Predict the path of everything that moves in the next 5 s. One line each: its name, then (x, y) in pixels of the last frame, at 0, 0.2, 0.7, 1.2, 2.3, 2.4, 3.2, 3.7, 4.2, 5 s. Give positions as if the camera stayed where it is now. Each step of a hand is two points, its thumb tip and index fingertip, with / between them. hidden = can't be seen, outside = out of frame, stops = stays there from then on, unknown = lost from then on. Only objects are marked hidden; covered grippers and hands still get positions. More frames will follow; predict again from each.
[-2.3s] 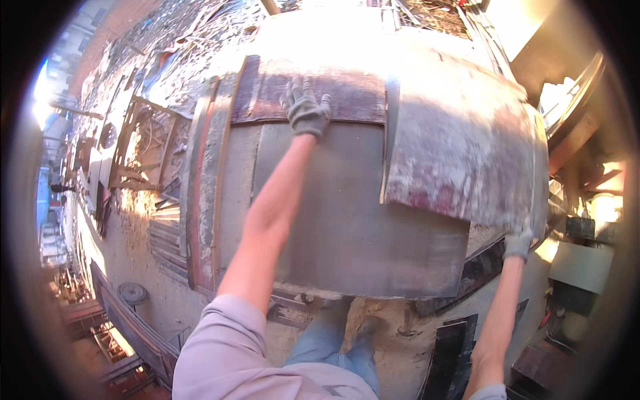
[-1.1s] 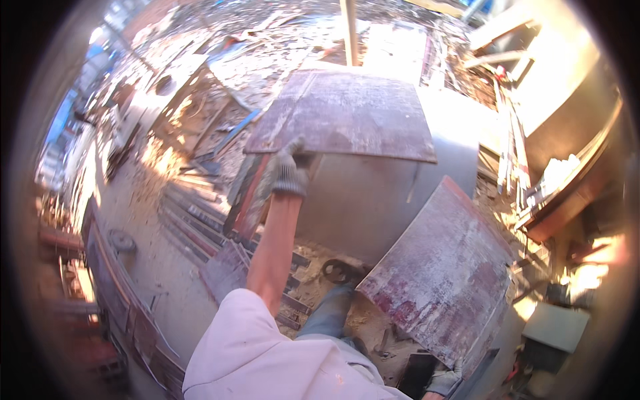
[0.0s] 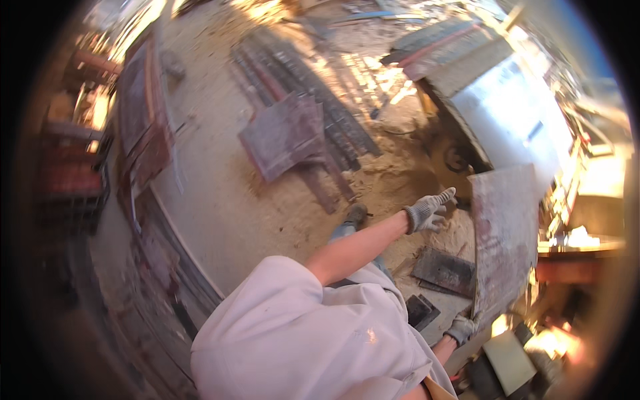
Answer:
worn red-grey plywood panel: (505, 240) (491, 230) (457, 162) (456, 138) (488, 116) (488, 117) (497, 105) (514, 91) (524, 82) (526, 74)
grey plywood strip: hidden hidden hidden hidden hidden hidden hidden (543, 138) (552, 130) (557, 159)
left hand: (450, 190)/(449, 199) (464, 197)/(466, 200) (390, 154)/(391, 152) (393, 130)/(381, 121) (446, 128)/(465, 115) (447, 130)/(465, 116) unknown
right hand: (482, 312)/(481, 303) (463, 306)/(468, 298) (463, 259)/(463, 256) (461, 229)/(458, 228) (487, 202)/(504, 207) (484, 204)/(504, 205) (502, 190)/(517, 182) (522, 169)/(533, 163) (544, 157)/(551, 154) (538, 169)/(553, 181)

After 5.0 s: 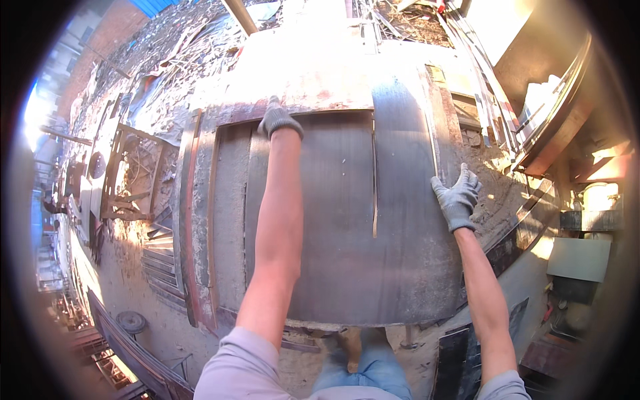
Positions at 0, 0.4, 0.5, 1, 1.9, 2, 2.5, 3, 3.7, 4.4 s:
worn red-grey plywood panel: (298, 88) (288, 83) (280, 122) (308, 343) (321, 301) (322, 301) (317, 291) (314, 283) (315, 270) (314, 251)
left hand: (278, 95)/(271, 105) (254, 101)/(256, 95) (221, 151)/(224, 139) (208, 336)/(214, 321) (242, 314)/(233, 312) (236, 319)/(231, 319) (294, 331)/(299, 328) (314, 348)/(299, 332) (310, 323)/(322, 306) (320, 321)/(321, 288)
right hand: (433, 182)/(466, 165) (429, 179)/(461, 165) (429, 178)/(461, 164) (429, 369)/(428, 359) (390, 359)/(397, 347) (390, 361)/(409, 345) (389, 354)/(396, 333) (389, 344)/(397, 318) (395, 330)/(397, 305) (399, 311)/(401, 284)

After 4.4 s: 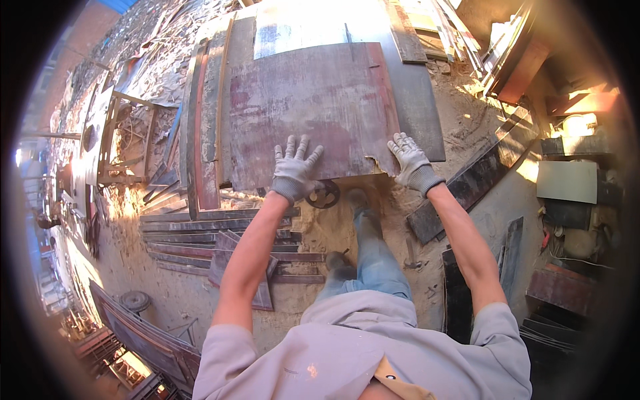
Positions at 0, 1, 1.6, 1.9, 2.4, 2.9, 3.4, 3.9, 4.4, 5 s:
worn red-grey plywood panel: (310, 112) (303, 79) (296, 60) (291, 46) (282, 43) (278, 41) (280, 36) (282, 35) (275, 25) (259, 122)
red plywood strip: hidden hidden (362, 36) (362, 26) (401, 93) (411, 131) (412, 133) (413, 134) (414, 135) (416, 124)
left hand: (322, 184)/(319, 145) (317, 132)/(314, 93) unknown
right hand: (395, 170)/(391, 141) (390, 115)/(384, 89) (384, 78)/(377, 55) (385, 58)/(379, 48) (446, 160)/(439, 141) (450, 203)/(444, 186) (451, 206)/(445, 187) (456, 206)/(449, 186) (456, 211)/(449, 189) (447, 194)/(444, 177)

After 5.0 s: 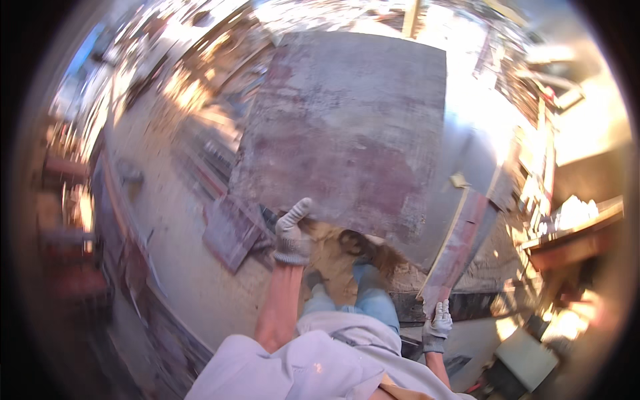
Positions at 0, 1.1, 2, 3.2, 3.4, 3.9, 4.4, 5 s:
worn red-grey plywood panel: (345, 140) (216, 240) (236, 239) stops
red plywood strip: (455, 250) (444, 258) (417, 308) (423, 227) (415, 217) (426, 180) (433, 158) (395, 163)
left hand: (304, 202)/(303, 201) (198, 302)/(197, 298) (339, 295)/(347, 280) (386, 218)/(417, 186) (376, 212)/(400, 173) (398, 182)/(416, 148) (411, 164)/(429, 130) (383, 179)/(396, 142)
right hand: (431, 315)/(439, 303) (430, 307)/(440, 297) (411, 360)/(420, 355) (430, 275)/(455, 252) (434, 257)/(455, 231) (445, 218)/(461, 191) (456, 198)/(471, 173) (452, 254)/(463, 246)

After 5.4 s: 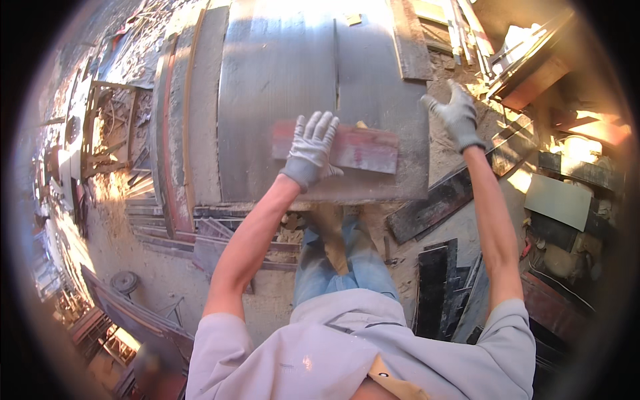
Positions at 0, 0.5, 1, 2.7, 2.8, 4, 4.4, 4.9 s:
grey plywood strip: (410, 40) (410, 40) (410, 40) hidden hidden (365, 142) (369, 116) (369, 83)
red plywood strip: (338, 146) (338, 130) (336, 96) (290, 271) (277, 298) hidden hidden hidden
left hand: (335, 170)/(329, 117) (307, 153)/(296, 104) (303, 119)/(293, 74) (285, 273)/(287, 265) (271, 308)/(272, 299) (311, 175)/(300, 125) (310, 140)/(304, 95) (310, 105)/(303, 64)
right hand: (419, 99)/(450, 78) (382, 152)/(383, 114) (379, 118)/(377, 81) (362, 95)/(374, 62) (342, 122)/(350, 90) (441, 161)/(422, 125) (442, 136)/(422, 101) (440, 109)/(420, 69)

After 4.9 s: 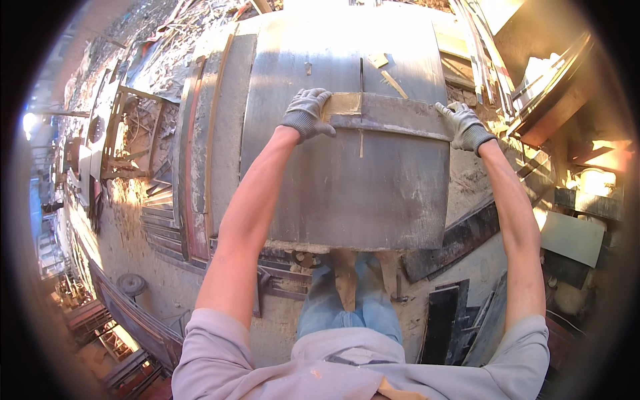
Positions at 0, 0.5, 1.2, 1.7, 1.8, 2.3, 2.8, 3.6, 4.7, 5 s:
grey plywood strip: (390, 114) (434, 184) (360, 162) (359, 135) (360, 128) (291, 115) (321, 298) hidden hidden hidden
small chipped tan plywood offcut: (342, 108) (325, 190) (242, 74) (242, 74) (242, 74) hidden hidden hidden hidden hidden
short grey plywood piece: hidden hidden hidden hidden hidden (424, 123) (341, 298) hidden hidden hidden
left hand: (333, 133)/(328, 92) (313, 221)/(304, 190) (325, 195)/(320, 143) (327, 156)/(325, 115) (327, 150)/(326, 109) (306, 132)/(281, 117) (314, 308)/(322, 310) outside (231, 395)/(230, 393) (242, 399)/(243, 398)
right hand: (456, 142)/(438, 101) (470, 226)/(471, 192) (400, 185)/(393, 149) (401, 156)/(394, 122) (402, 151)/(394, 117) (418, 142)/(440, 121) (345, 303)/(340, 296) (291, 313)/(296, 309) (172, 344)/(177, 342) (163, 337)/(173, 334)

